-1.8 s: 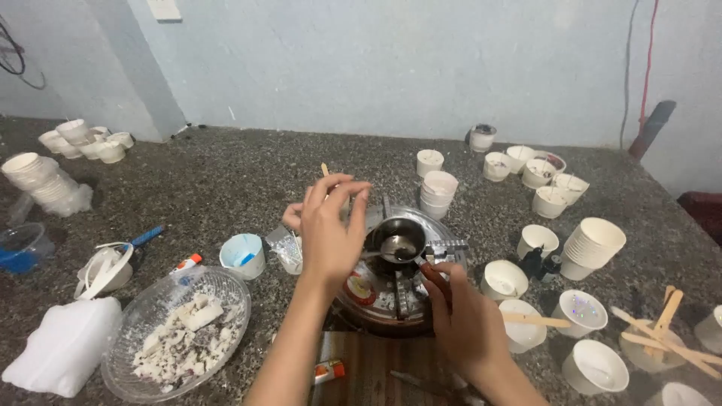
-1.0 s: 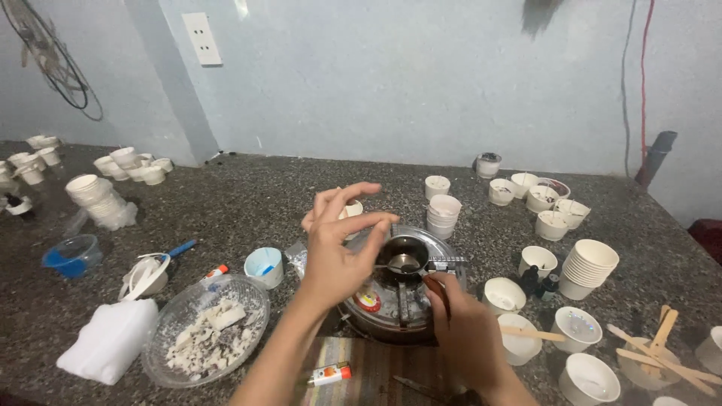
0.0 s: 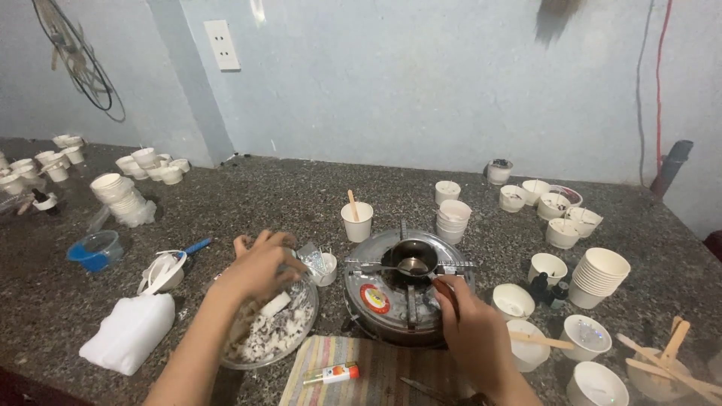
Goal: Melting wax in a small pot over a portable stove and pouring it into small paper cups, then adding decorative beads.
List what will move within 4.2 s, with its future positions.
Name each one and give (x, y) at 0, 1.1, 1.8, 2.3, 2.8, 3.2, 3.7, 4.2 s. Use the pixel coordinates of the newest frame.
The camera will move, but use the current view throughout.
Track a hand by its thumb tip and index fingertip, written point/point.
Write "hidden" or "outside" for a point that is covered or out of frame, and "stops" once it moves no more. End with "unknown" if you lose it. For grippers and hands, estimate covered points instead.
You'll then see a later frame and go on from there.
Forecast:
small white wax chunk: hidden hidden (274, 313) (270, 311) (274, 313) (336, 293) (420, 265) (414, 259)
left hand: (300, 282)/(305, 279) (283, 335)/(289, 320) (286, 336)/(279, 329) (280, 323)/(273, 321) (275, 328)/(278, 321) (394, 252)/(393, 244) (428, 258)/(405, 261) (391, 270)/(375, 240)

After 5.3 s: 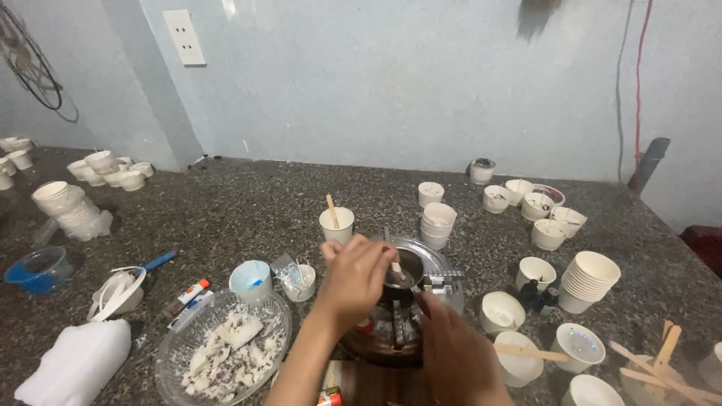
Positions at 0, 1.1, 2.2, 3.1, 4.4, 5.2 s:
left hand: (387, 255)/(399, 257) (379, 250)/(388, 257) (380, 250)/(395, 267) (377, 246)/(391, 265) stops

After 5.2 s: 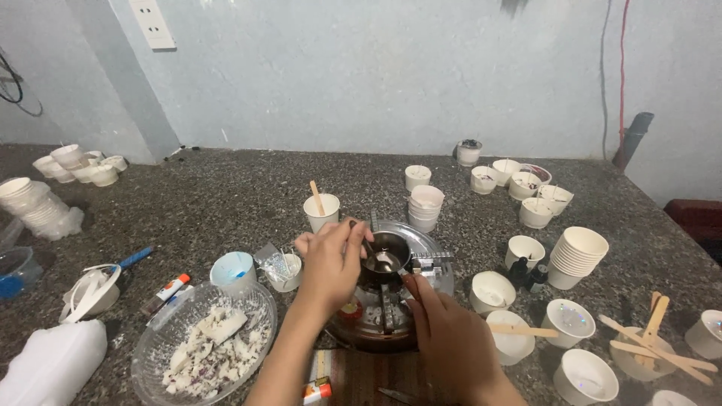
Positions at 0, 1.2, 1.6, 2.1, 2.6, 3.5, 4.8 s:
left hand: (359, 224)/(374, 244) (369, 230)/(386, 238) (363, 228)/(374, 246) (368, 229)/(384, 243) (357, 229)/(367, 232) (345, 224)/(365, 231) (363, 230)/(378, 245)
right hand: (411, 305)/(409, 276) (412, 305)/(411, 278) (413, 303)/(409, 279) (416, 300)/(409, 280) (422, 295)/(419, 274) (425, 295)/(425, 269) (426, 291)/(428, 268)

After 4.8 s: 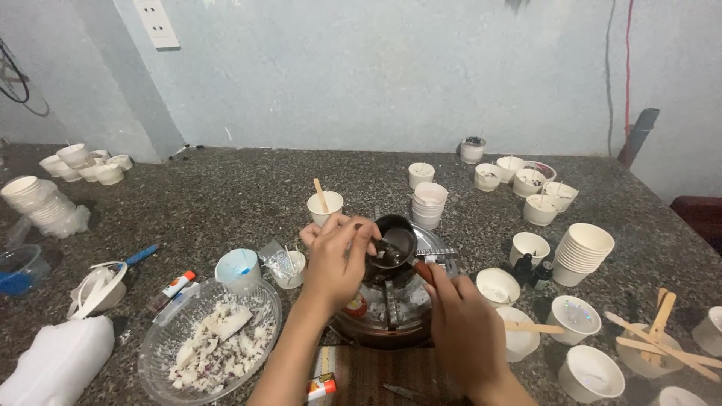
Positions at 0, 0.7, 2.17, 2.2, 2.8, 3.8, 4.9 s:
white paper cup with glitter: (574, 319) (574, 319) (574, 319) (574, 319) (574, 319) (574, 318) (482, 277)
left hand: (366, 227)/(381, 242) (327, 221)/(347, 219) (375, 229)/(388, 241) (379, 230)/(392, 241) (373, 230)/(378, 242) (365, 225)/(377, 236) (361, 220)/(373, 230)
right hand: (429, 288)/(431, 266) (434, 286)/(436, 263) (421, 292)/(417, 272) (420, 292)/(417, 271) (412, 297)/(417, 278) (580, 340)/(555, 296) (436, 287)/(523, 263)

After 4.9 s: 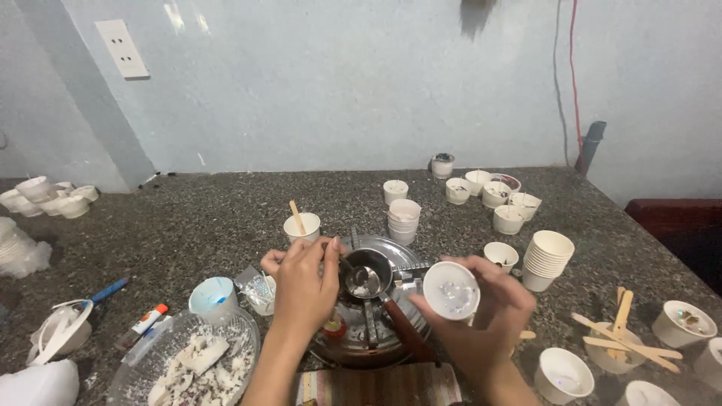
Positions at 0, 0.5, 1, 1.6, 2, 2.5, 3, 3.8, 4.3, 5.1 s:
metal spoon: (350, 268) (349, 269) (350, 270) (350, 268) (350, 270) (351, 271) (349, 280) (353, 283) (351, 284) (326, 277)
white paper cup with glitter: (451, 291) (465, 304) (472, 305) (468, 299) (467, 299) (469, 296) (470, 274) outside outside outside
left hand: (335, 242)/(348, 251) (333, 243)/(344, 255) (333, 244)/(345, 257) (331, 243)/(329, 244) (331, 247)/(329, 248) (331, 249)/(326, 249) (339, 248)/(333, 259) (372, 280)/(343, 267) (372, 311)/(362, 266) (290, 233)/(290, 223)
right hand: (410, 304)/(487, 275) (413, 300)/(459, 278) (419, 297)/(488, 290) (417, 292)/(471, 265) (410, 296)/(455, 271) (417, 303)/(486, 257) (435, 274)/(475, 248) outside/(372, 403) (440, 365)/(438, 352) (424, 302)/(418, 287)

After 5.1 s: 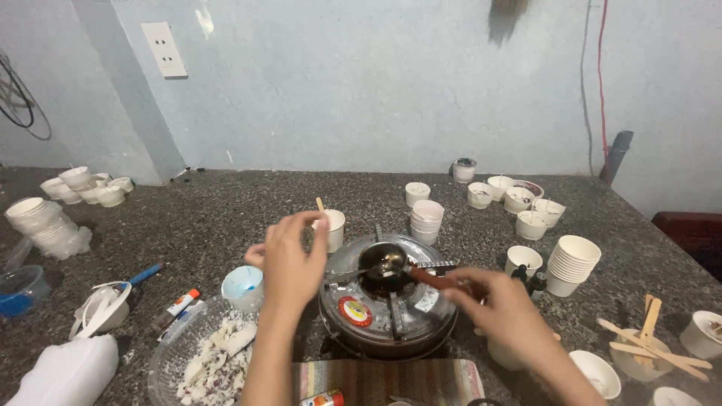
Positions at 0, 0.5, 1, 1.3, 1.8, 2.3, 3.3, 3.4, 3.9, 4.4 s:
small clear bag of glitter beads: (287, 278) (289, 278) (288, 277) (290, 280) (293, 270) (444, 367) (427, 389) (426, 389) (425, 391) (418, 391)
left hand: (326, 223)/(324, 215) (281, 261)/(282, 262) (268, 292)/(285, 271) (276, 293)/(283, 286) (284, 256)/(292, 260) (438, 362)/(455, 361) (399, 297)/(414, 287) (397, 292)/(412, 285) stops
right hand: (450, 297)/(444, 282) (379, 335)/(405, 323) (414, 320)/(426, 299) (424, 311)/(436, 305) (435, 304)/(440, 304) (438, 379)/(424, 335) outside outside outside (403, 403)/outside

